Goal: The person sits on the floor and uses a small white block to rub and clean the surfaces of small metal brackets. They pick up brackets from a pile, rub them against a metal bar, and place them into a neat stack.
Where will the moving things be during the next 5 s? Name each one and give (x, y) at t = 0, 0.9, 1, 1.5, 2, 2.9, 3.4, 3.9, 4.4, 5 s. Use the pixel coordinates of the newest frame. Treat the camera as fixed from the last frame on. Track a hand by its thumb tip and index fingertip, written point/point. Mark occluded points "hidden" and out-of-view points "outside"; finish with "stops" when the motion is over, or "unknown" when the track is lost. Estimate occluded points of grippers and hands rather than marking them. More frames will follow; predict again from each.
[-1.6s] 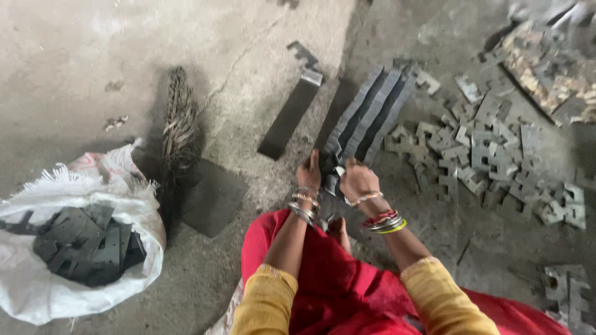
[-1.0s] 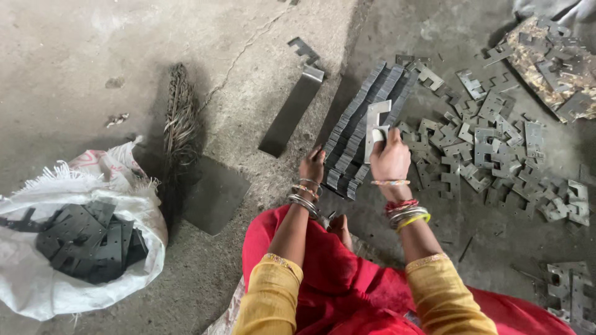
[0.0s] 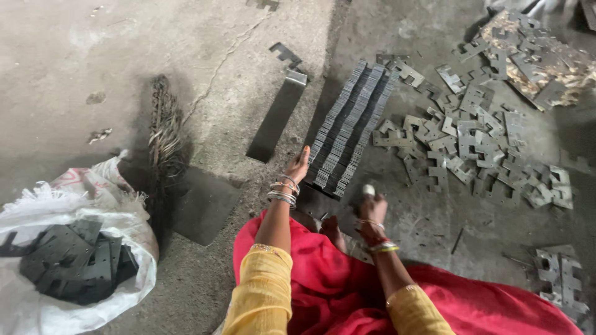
small bunch of E-shaped metal plates: hidden hidden hidden hidden hidden hidden hidden hidden (393, 187) (387, 200)
left hand: (307, 147)/(307, 159) (308, 144)/(308, 160) (307, 144)/(310, 160) (295, 138)/(298, 135) (294, 137)/(299, 137) (310, 136)/(292, 137) (413, 172)/(412, 165) (400, 195)/(398, 183) (399, 209)/(401, 200) (393, 203)/(388, 195)
right hand: (367, 187)/(361, 193) (326, 195)/(334, 192) (323, 196)/(333, 194) (327, 200)/(335, 190) (344, 204)/(341, 196) (373, 198)/(374, 188) (405, 127)/(417, 107) (394, 167)/(401, 144) (459, 215)/(474, 212) (455, 209)/(456, 201)

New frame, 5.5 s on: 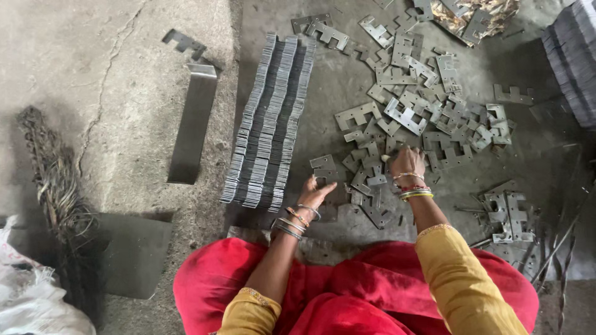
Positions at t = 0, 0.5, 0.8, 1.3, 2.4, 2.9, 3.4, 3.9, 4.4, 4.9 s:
left hand: (335, 185)/(329, 175) (337, 178)/(327, 167) (338, 180)/(325, 168) (334, 176)/(321, 167) (331, 179)/(321, 163) (326, 165)/(320, 159) (329, 168)/(325, 161) (317, 159)/(331, 164) (311, 159)/(332, 160) (307, 156)/(338, 165)
right hand: (389, 159)/(403, 150) (396, 169)/(399, 164) (372, 166)/(387, 160) (366, 166)/(380, 156) (378, 161)/(399, 153) (373, 161)/(379, 152) (378, 169)/(406, 159) (368, 176)/(372, 167) (373, 169)/(385, 161) (372, 176)/(357, 165)

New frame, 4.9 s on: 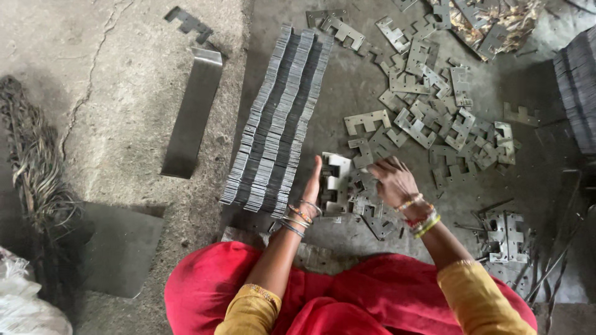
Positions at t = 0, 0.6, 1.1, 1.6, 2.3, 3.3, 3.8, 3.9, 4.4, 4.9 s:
small bunch of E-shaped metal plates: (334, 183) (334, 186) (332, 186) (336, 192) (361, 221) (359, 195) (361, 201) (358, 200) (354, 193) (352, 220)
left hand: (316, 157)/(346, 168) (315, 159)/(336, 164) (321, 161)/(324, 162) (322, 160)/(340, 171) (352, 212)/(353, 212) (246, 203)/(247, 190) (243, 190)/(238, 187) stops
right hand: (380, 183)/(367, 170) (372, 187)/(377, 173) (383, 195)/(382, 184) (385, 212)/(392, 200) (369, 232)/(380, 205) (364, 213)/(376, 190) (363, 214)/(377, 184) (365, 214)/(374, 186) (358, 213)/(364, 202) (276, 215)/(278, 206)

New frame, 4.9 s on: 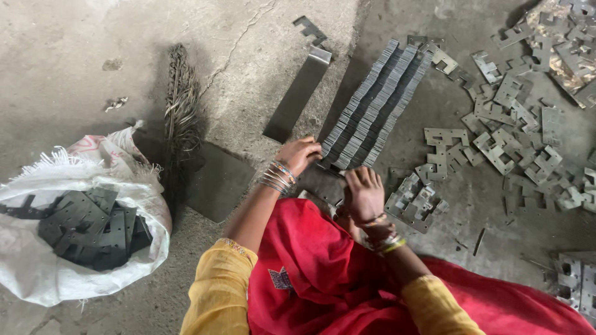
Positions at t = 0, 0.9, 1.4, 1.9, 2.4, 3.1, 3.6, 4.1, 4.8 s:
left hand: (319, 158)/(317, 153) (325, 166)/(329, 153) (327, 155)/(321, 136) (329, 154)/(320, 136) (330, 154)/(319, 135) (323, 156)/(331, 140) (329, 156)/(335, 145) (324, 160)/(325, 146) (352, 128)/(345, 116)
right hand: (345, 183)/(348, 175) (325, 180)/(340, 147) (387, 204)/(406, 181) (396, 221)/(415, 202) (403, 224)/(409, 219) (336, 181)/(335, 174) (327, 174)/(338, 142) (315, 182)/(333, 144) outside

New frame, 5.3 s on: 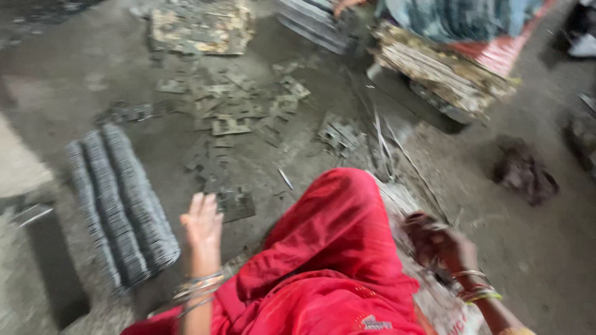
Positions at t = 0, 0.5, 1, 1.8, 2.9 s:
small purplish cloth rag: (422, 234) (252, 206) (195, 149) (222, 158) (294, 131)
left hand: (176, 213)/(202, 189) (226, 196)/(233, 152) (192, 180)/(213, 148) (197, 198)/(248, 170) (232, 240)/(274, 185)
right hand: (441, 239)/(439, 231) (298, 213)/(295, 183) (203, 200)/(194, 150) (243, 146)/(225, 146) (297, 123)/(290, 124)

